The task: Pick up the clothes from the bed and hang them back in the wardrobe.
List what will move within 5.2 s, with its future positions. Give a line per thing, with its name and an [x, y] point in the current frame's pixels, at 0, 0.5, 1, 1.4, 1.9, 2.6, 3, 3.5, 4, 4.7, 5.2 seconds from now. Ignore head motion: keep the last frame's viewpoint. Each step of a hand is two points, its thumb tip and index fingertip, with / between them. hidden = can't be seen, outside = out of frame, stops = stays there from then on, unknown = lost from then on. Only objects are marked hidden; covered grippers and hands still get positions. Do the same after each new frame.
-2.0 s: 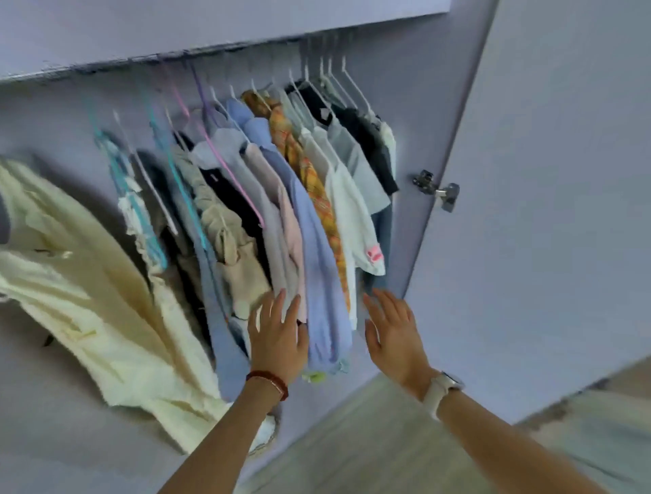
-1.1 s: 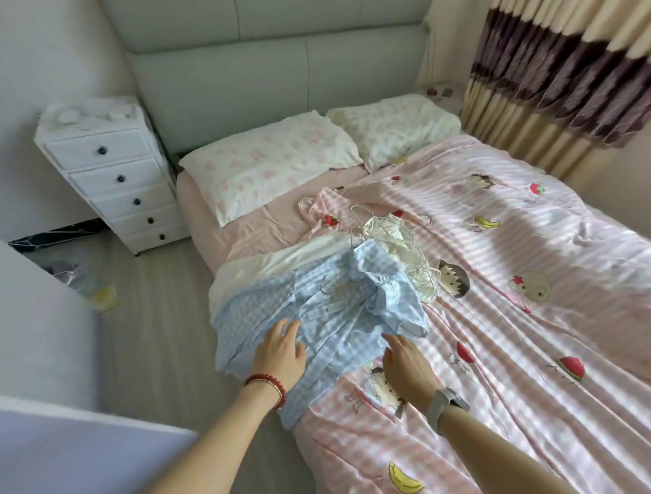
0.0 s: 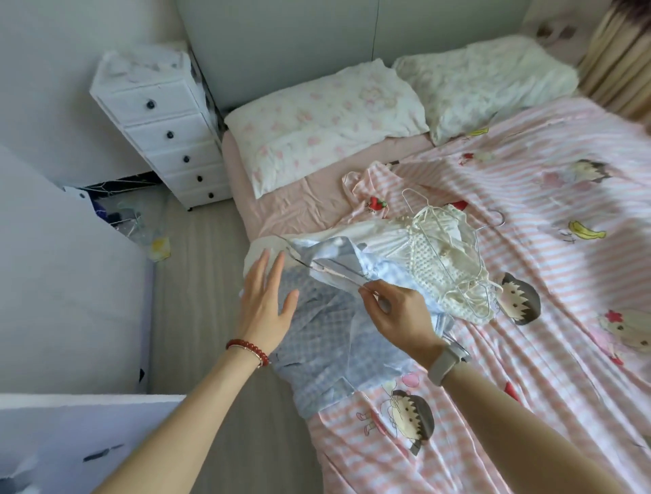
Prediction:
blue gingham dress on hanger: [341, 321] [187, 443] outside hidden hidden hidden hidden hidden hidden hidden hidden
left hand: [295, 285]/[281, 249] outside unknown
right hand: [365, 291]/[363, 293] [45, 454]/[56, 442] outside unknown

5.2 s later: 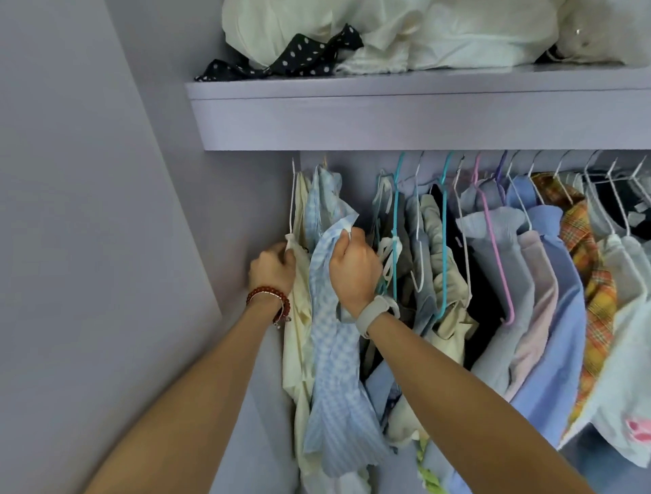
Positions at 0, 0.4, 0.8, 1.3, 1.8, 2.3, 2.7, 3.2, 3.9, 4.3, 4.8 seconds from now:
blue gingham dress on hanger: [334, 346] [323, 355] [324, 348] [298, 255] stops
pale yellow dress on hanger: [297, 341] [291, 349] [291, 370] [271, 258] stops
left hand: [289, 247]/[290, 244] [277, 248]/[281, 246] [277, 264]/[276, 248] [513, 360]/[518, 327] unknown
right hand: [348, 230]/[351, 236] [300, 243]/[298, 251] [315, 255]/[307, 259] [605, 424]/[614, 388] unknown

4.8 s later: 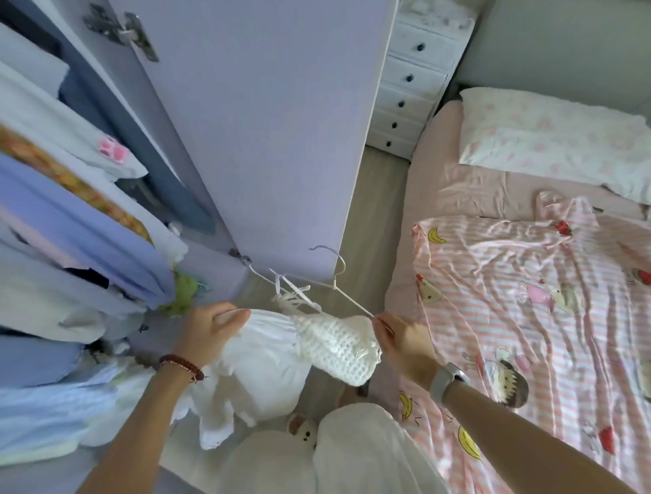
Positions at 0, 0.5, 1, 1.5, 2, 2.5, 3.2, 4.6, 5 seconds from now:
blue gingham dress on hanger: [51, 413] [51, 413] [51, 413] [51, 413] [51, 413] [51, 413] [51, 413] [51, 413] outside
white crochet-top dress on hanger: [280, 356] [151, 372] outside outside outside outside outside outside outside
left hand: [252, 311]/[237, 329] [3, 375]/[17, 401] outside outside outside outside outside outside unknown
right hand: [378, 315]/[382, 332] [179, 287]/[181, 299] outside outside outside outside outside outside outside

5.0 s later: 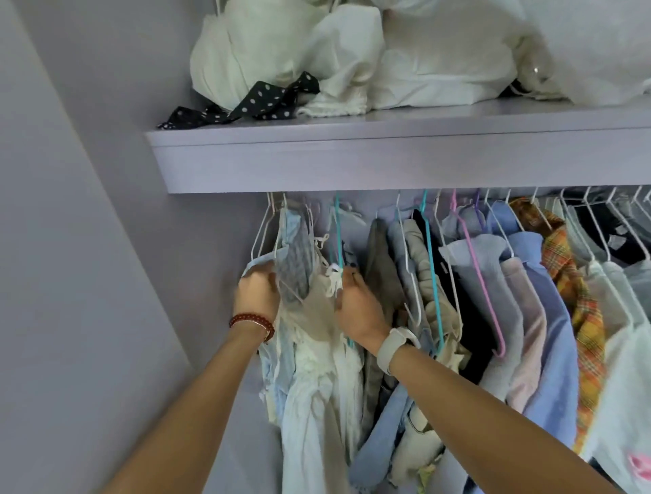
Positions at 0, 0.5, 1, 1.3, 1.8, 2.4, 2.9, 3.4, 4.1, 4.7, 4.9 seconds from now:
blue gingham dress on hanger: [285, 270] [273, 307] stops
white crochet-top dress on hanger: [310, 382] [299, 367] stops
cream strappy garment on teal hanger: [344, 326] [339, 315] [335, 286] stops
brown and denim garments on hangers: [387, 382] [387, 382] [398, 341] [388, 346] [363, 364] [391, 331] stops
beige and black garments on hangers: [448, 341] [448, 341] [447, 372] [429, 369] [407, 388] [433, 320] stops
bunch of grey, pink, blue and plaid shirts: [529, 336] [529, 336] [529, 336] [529, 336] [529, 336] [527, 362] [527, 353] [525, 354] [520, 359] stops
white T-shirt with pink paw print: [615, 367] [615, 367] [615, 367] [615, 367] [615, 367] [615, 367] [632, 369] [634, 372] [647, 401] [615, 395] [601, 390]
left hand: [267, 272]/[274, 262] [326, 250]/[331, 236] [427, 280]/[401, 253] [397, 278]/[391, 261] [370, 278]/[360, 262] [518, 276]/[493, 249] [494, 279]/[472, 260] [497, 282]/[476, 262] [534, 275]/[477, 251] [511, 280]/[477, 252] [511, 281]/[478, 253]
right hand: [340, 293]/[345, 263] [408, 279]/[400, 260] [476, 299]/[481, 281] [443, 303]/[444, 281] [401, 301]/[398, 279] [588, 305]/[578, 282] [591, 309]/[602, 278] [591, 310]/[580, 305] [607, 297]/[601, 278] [593, 318]/[597, 286] [566, 315]/[569, 278]

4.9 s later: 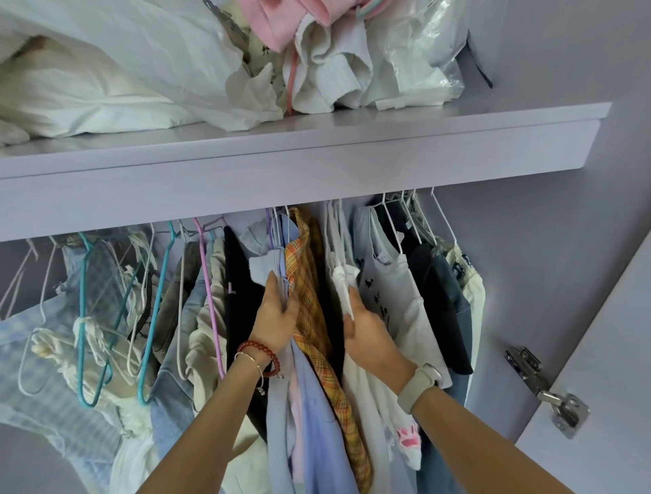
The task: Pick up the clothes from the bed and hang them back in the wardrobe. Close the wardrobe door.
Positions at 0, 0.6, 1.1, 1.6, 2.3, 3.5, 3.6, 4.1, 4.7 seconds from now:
bunch of grey, pink, blue and plaid shirts: [305, 372] [299, 385] [308, 389] [304, 399] [287, 400] outside stops
white T-shirt with pink paw print: [371, 382] [337, 371] [348, 385] [339, 385] [368, 411] stops
left hand: [296, 293]/[271, 268] [302, 281]/[265, 268] [305, 301]/[276, 258] [307, 299]/[277, 259] [202, 296]/[145, 255] [555, 464]/[521, 372] outside unknown
right hand: [344, 316]/[349, 279] [323, 320]/[315, 297] [409, 262]/[445, 239] [433, 257]/[448, 260] [249, 317]/[255, 266] outside outside unknown

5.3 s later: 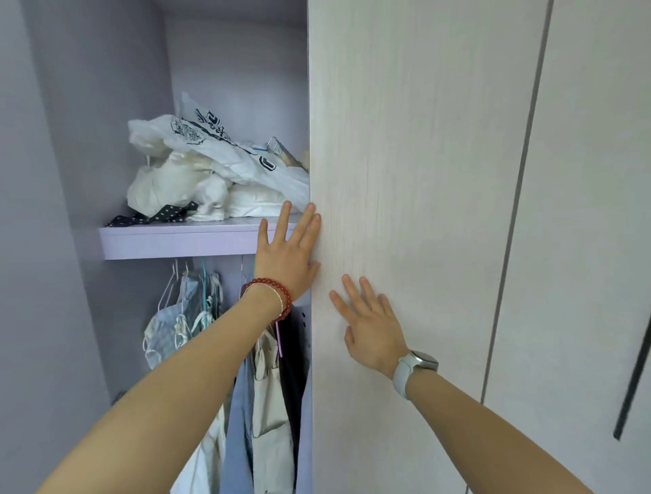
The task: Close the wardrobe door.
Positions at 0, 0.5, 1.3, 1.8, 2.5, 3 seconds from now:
plain pale wardrobe door: [412, 244] [413, 259] stops
wardrobe door with long black handle: [41, 265] [41, 265] outside [125, 372] [194, 251] [189, 259]
left hand: [317, 257]/[313, 210] [271, 260]/[269, 238] unknown
right hand: [348, 323]/[334, 286] [316, 311]/[303, 295] outside [213, 433]/[202, 384] [311, 338]/[311, 297] [312, 334]/[309, 296]

